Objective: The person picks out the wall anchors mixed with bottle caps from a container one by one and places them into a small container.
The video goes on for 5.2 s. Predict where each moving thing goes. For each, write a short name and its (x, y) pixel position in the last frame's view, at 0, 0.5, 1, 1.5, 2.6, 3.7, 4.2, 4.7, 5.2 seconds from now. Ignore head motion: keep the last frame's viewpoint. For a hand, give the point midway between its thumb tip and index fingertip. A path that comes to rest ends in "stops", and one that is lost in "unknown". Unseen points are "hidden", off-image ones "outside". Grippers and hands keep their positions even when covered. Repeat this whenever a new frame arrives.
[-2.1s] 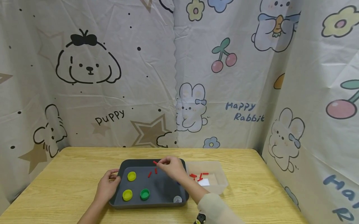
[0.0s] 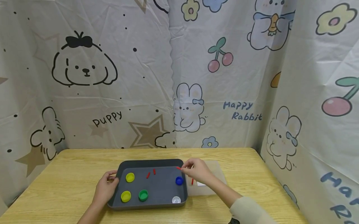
red plastic wall anchor: (179, 168) (188, 173) (197, 176) (204, 173) stops
right hand: (182, 168) (190, 172) (199, 175) (206, 172) (206, 167) (191, 165) (181, 164) (172, 165) (164, 166)

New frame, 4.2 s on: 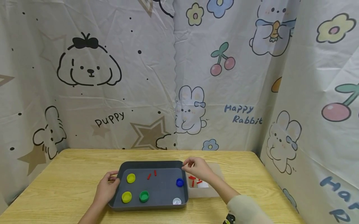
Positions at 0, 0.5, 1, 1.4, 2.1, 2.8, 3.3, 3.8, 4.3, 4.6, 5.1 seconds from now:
red plastic wall anchor: (155, 173) (155, 173) (155, 173) (155, 173) (155, 173) (155, 172) (154, 173) (155, 171) (155, 170) (155, 169) (160, 167)
right hand: (183, 166) (173, 166) (166, 167) (160, 169) (156, 171) (155, 172) (156, 173) (157, 171) (157, 170) (158, 169) (163, 168)

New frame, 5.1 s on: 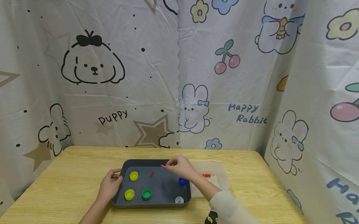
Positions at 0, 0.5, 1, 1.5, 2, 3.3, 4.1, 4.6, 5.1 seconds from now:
red plastic wall anchor: (163, 166) (169, 166) (177, 166) (185, 167) (191, 168) (209, 169) (210, 170) (210, 180) (210, 180)
right hand: (166, 166) (171, 166) (179, 166) (187, 167) (194, 169) (211, 170) stops

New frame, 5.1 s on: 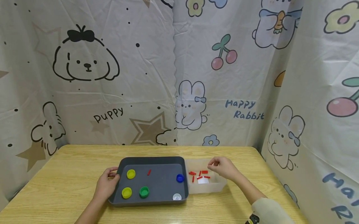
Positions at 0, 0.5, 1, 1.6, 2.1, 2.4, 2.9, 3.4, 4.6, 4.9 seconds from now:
right hand: (207, 165) (198, 161) (184, 161) (170, 161) (160, 166) (156, 168) (152, 169) stops

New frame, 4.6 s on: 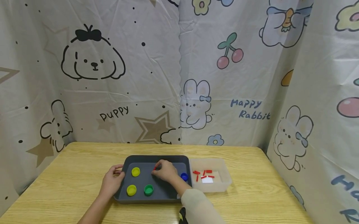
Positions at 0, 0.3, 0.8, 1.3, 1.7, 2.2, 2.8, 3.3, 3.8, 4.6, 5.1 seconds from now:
red plastic wall anchor: (155, 168) (156, 167) (159, 164) (161, 164) (164, 164) (169, 164) (177, 164) (187, 165) (197, 167) (205, 170) hidden
right hand: (154, 168) (156, 167) (159, 164) (160, 164) (163, 164) (168, 163) (176, 163) (185, 164) (195, 168) (204, 171) (202, 170)

